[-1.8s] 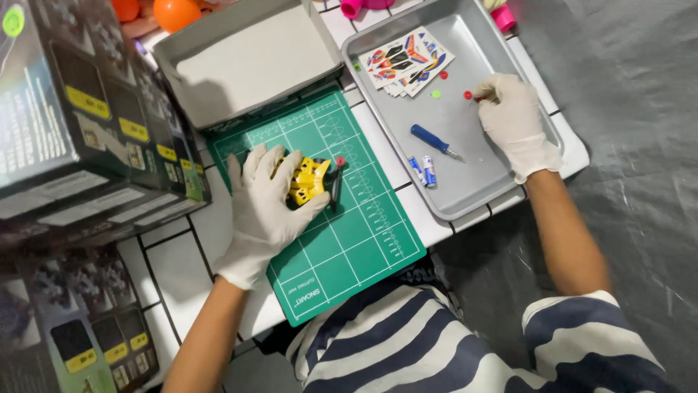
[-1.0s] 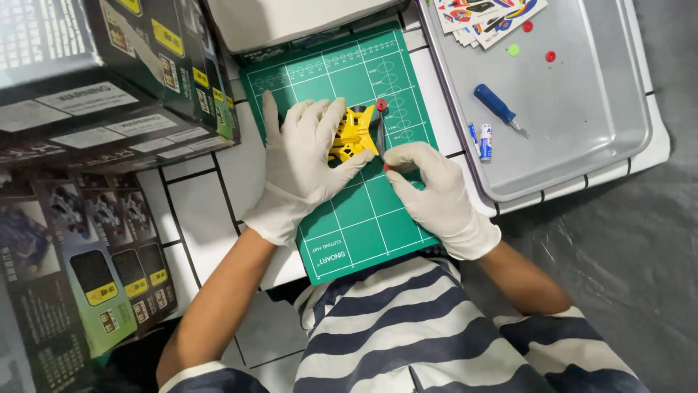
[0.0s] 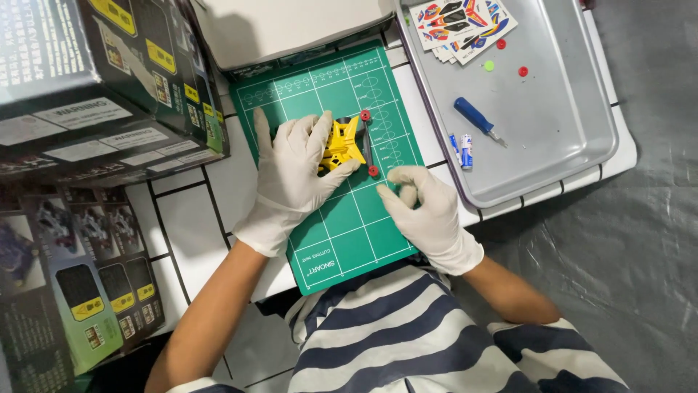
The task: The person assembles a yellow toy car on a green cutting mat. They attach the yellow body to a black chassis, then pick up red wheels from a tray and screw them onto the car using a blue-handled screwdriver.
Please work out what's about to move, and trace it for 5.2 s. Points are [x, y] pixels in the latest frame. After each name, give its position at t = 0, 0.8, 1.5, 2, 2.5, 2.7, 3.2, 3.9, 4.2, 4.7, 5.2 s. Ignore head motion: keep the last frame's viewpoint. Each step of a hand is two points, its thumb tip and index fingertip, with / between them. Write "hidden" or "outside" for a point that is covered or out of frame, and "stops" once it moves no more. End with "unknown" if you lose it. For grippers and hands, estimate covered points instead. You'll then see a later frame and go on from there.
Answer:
yellow toy car: [339, 145] [355, 137] [331, 142] [324, 162] [308, 160] [308, 160] [331, 153] [335, 177] [335, 175] [334, 176] [328, 175]
small red roller wheel: [373, 171] [364, 194] hidden hidden hidden hidden hidden hidden hidden hidden hidden
small red roller wheel: [522, 71] [538, 67] [553, 63] [385, 147] [343, 127] [345, 125] [366, 132] [368, 206] stops
small red roller wheel: [501, 44] [501, 44] [501, 44] [501, 44] [501, 44] [501, 44] [501, 44] [447, 89] [421, 111] [373, 151] [369, 149]
left hand: [358, 165]/[331, 112] [303, 169]/[356, 131] [310, 194]/[349, 166] [343, 176]/[301, 150] [339, 175]/[298, 171] [337, 173]/[297, 172] [345, 185]/[309, 155] [301, 168]/[342, 147] [313, 175]/[341, 149] [320, 186]/[343, 158] [318, 184]/[338, 154]
right hand: [380, 186]/[390, 179] [525, 71]/[520, 62] [558, 73]/[546, 47] [384, 150]/[373, 128] [350, 132]/[347, 90] [347, 131]/[352, 87] [481, 102]/[477, 91] [510, 47]/[504, 56] [523, 34]/[514, 46] [384, 155]/[371, 142] [371, 151]/[364, 141]

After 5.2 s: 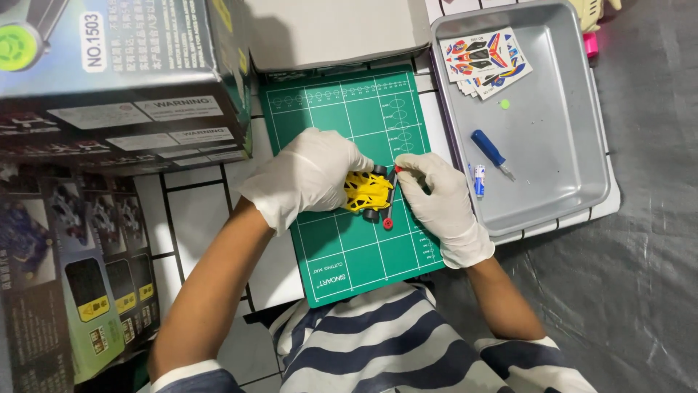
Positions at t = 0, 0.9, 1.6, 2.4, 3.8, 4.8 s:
yellow toy car: [361, 191] [362, 191] [363, 186] [378, 193] [375, 190] [373, 196]
left hand: [345, 198]/[366, 170] [340, 199]/[363, 170] [339, 204]/[367, 162] [518, 329]/[510, 331] [370, 198]/[355, 167] [378, 170]/[345, 172]
right hand: [399, 172]/[395, 161] [401, 174]/[396, 165] [645, 197]/[575, 152] [660, 193]/[568, 129] [531, 187]/[530, 176] [405, 168]/[401, 168]

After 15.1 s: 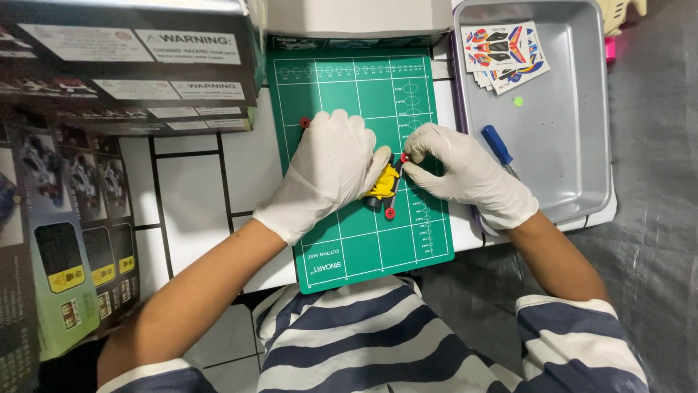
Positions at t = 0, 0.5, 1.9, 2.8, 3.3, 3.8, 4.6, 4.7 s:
yellow toy car: [381, 183] [381, 184] [384, 181] [388, 178] [387, 181] [376, 172] [371, 145] [368, 146]
left hand: [385, 153]/[355, 155] [386, 154]/[357, 156] [391, 154]/[355, 155] [400, 155]/[356, 154] [398, 158]/[376, 139] [390, 182]/[366, 144] [387, 151]/[349, 136] [385, 151]/[348, 131]
right hand: [403, 165]/[419, 163] [409, 156]/[413, 168] [403, 159]/[405, 164] [406, 159]/[414, 161] [499, 129]/[505, 127] [552, 130]/[558, 129] [475, 150]/[495, 161] [430, 175]/[451, 184]

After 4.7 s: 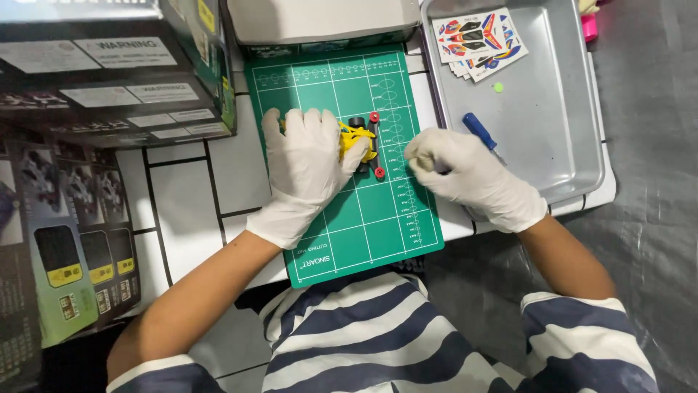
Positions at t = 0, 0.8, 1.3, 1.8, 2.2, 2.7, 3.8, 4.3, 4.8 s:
small red roller wheel: [278, 123] [278, 123] [278, 123] [278, 123] [278, 123] [278, 123] hidden hidden [255, 113]
left hand: [365, 144]/[327, 128] [361, 138]/[324, 132] [360, 139]/[324, 129] [361, 139]/[324, 127] [362, 137]/[325, 126] [362, 139]/[324, 126] [374, 139]/[334, 128] [371, 145]/[346, 113] [366, 149]/[362, 117]
right hand: [410, 164]/[430, 171] [379, 170]/[399, 180] [379, 173]/[398, 183] [375, 173]/[392, 185] [383, 171]/[393, 177] [380, 175]/[393, 179] [383, 173]/[383, 173] [400, 175]/[405, 168] [507, 99]/[505, 88]

